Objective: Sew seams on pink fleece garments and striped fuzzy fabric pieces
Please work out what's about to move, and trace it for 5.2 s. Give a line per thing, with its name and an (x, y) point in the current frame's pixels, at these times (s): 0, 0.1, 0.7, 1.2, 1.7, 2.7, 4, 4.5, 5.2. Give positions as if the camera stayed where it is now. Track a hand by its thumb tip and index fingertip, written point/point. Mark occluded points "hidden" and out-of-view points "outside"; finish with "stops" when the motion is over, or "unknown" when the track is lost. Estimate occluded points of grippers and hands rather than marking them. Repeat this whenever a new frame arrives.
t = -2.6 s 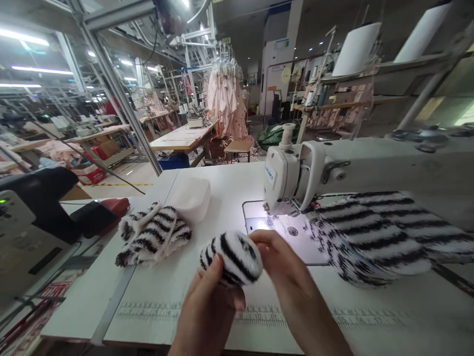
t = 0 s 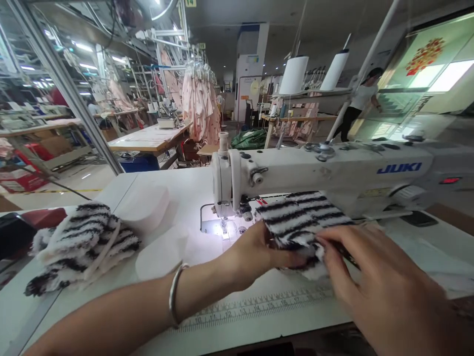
black-and-white striped fuzzy piece: (298, 232) (296, 229) (213, 242) (161, 250) (201, 271) (211, 272) (217, 249) (212, 250) (212, 248)
white lining piece: (161, 254) (161, 254) (161, 254) (193, 264) hidden hidden hidden hidden hidden
left hand: (312, 266)/(306, 233) (300, 238)/(294, 224) (262, 262)/(287, 298) (168, 248)/(173, 240) (206, 249)/(204, 248) (211, 246)/(208, 246) (210, 248)/(222, 232) (172, 246)/(189, 227) (209, 265)/(210, 270)
right hand: (323, 243)/(316, 243) (319, 232)/(313, 236) unknown

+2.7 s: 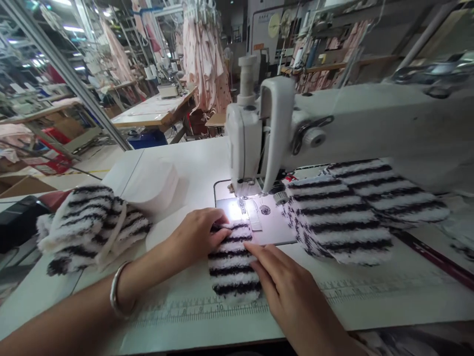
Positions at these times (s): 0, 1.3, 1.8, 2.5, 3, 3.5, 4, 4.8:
black-and-white striped fuzzy piece: (233, 262) (239, 238) (232, 236) (234, 235) (234, 232) (231, 215) (228, 207) (229, 219)
left hand: (229, 229)/(226, 229) (229, 233)/(243, 215) (186, 229)/(203, 209) (229, 253)/(231, 258) (237, 250)/(247, 251) (231, 220)/(240, 222) (225, 218)/(237, 212) (232, 224)/(237, 214)
right hand: (260, 260)/(244, 246) (268, 248)/(242, 222) (270, 247)/(241, 220) (254, 253)/(244, 259) (254, 293)/(239, 260) (257, 256)/(237, 232) (269, 227)/(243, 218) (269, 230)/(244, 220)

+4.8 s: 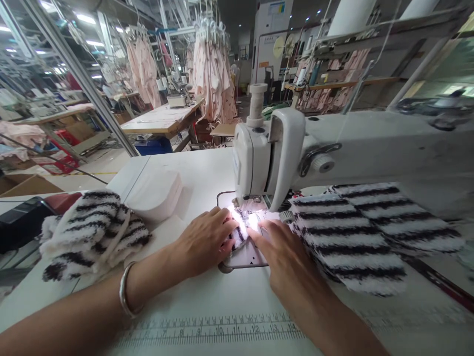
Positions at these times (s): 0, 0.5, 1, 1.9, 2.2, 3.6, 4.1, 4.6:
black-and-white striped fuzzy piece: (232, 233) (236, 239) (237, 232) (225, 207) (224, 202) hidden outside (206, 346)
left hand: (235, 239)/(240, 229) (232, 240)/(243, 235) (243, 252)/(250, 248) (237, 230)/(247, 227) (229, 227)/(238, 221) unknown
right hand: (273, 249)/(246, 235) (271, 251)/(248, 240) (298, 282)/(260, 249) (266, 248)/(248, 230) (284, 279)/(249, 243) unknown

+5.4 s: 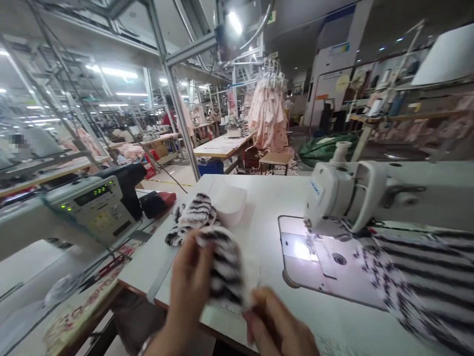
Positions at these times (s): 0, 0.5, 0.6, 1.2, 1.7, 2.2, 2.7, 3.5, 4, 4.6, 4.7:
black-and-white striped fuzzy piece: (222, 267) (197, 204) stops
black-and-white striped fuzzy piece: (430, 277) (430, 277) (430, 277) (430, 277) (430, 277) (440, 281) (403, 315) (318, 320) (310, 325) (315, 318) (314, 319)
white lining piece: (250, 277) (250, 277) (230, 268) (288, 257) (352, 326) (367, 337) outside hidden hidden hidden hidden
right hand: (249, 302)/(245, 312) (264, 303)/(256, 291) (261, 299)/(246, 280) (305, 272)/(295, 271) outside/(425, 301) outside outside (347, 345)/(341, 309) (348, 349)/(332, 312) (364, 342)/(334, 298) (359, 342)/(331, 303)

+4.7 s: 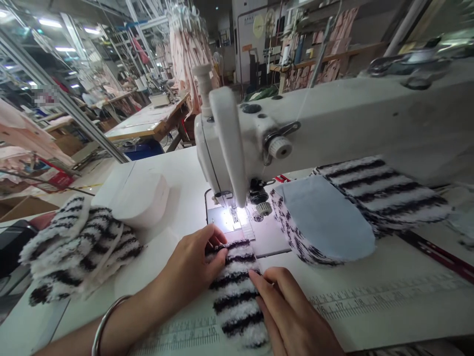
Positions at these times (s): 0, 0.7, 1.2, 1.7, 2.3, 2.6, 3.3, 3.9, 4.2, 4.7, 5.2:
black-and-white striped fuzzy piece: (238, 291) (230, 268) (229, 251) (222, 247) (223, 249) (224, 245) (219, 221) (219, 220) (215, 220) (218, 237) (228, 236)
left hand: (224, 250)/(224, 247) (217, 259)/(237, 237) (213, 243)/(235, 222) (210, 264)/(215, 267) (212, 267)/(216, 267) (222, 271)/(235, 267) (218, 230)/(230, 229) (218, 227)/(223, 230) (213, 228)/(224, 227) (221, 236)/(229, 224) (224, 241)/(231, 230)
right hand: (268, 300)/(247, 273) (258, 267)/(235, 243) (254, 252)/(231, 228) (258, 257)/(235, 255) (257, 274)/(235, 262) (251, 319)/(231, 280) (250, 264)/(228, 241) (255, 244)/(230, 226) (252, 265)/(225, 239) (256, 250)/(228, 234) (263, 238)/(241, 239)

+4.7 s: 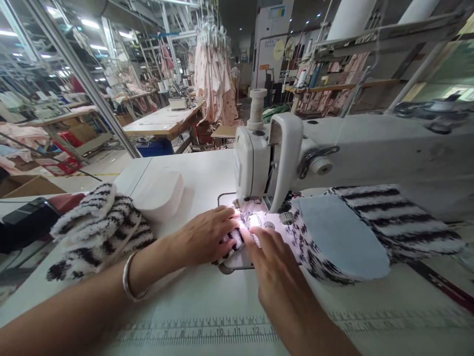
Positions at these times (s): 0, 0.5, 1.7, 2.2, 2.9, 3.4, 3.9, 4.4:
black-and-white striped fuzzy piece: (230, 240) (240, 241) (234, 227) (225, 205) (222, 208) (204, 290) outside (209, 350)
left hand: (235, 240)/(243, 229) (237, 244)/(244, 235) (247, 259)/(256, 253) (235, 234)/(246, 224) (230, 222)/(228, 230) (197, 289)/(193, 253) (229, 354)/(219, 346) outside/(210, 353)
right hand: (268, 258)/(241, 239) (276, 247)/(253, 245) (283, 275)/(255, 248) (272, 251)/(249, 234) (251, 263)/(246, 257) unknown

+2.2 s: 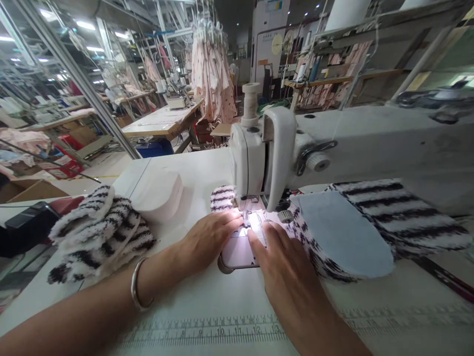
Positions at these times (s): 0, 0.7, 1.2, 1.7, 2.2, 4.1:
black-and-white striped fuzzy piece: (224, 205) (221, 208) (203, 292) outside (206, 354) (91, 212)
left hand: (234, 234)/(246, 223) (230, 222)/(228, 230) (195, 291)/(192, 254) outside/(218, 350) outside (159, 251)/(158, 255)
right hand: (272, 251)/(249, 234) (250, 263)/(246, 257) unknown

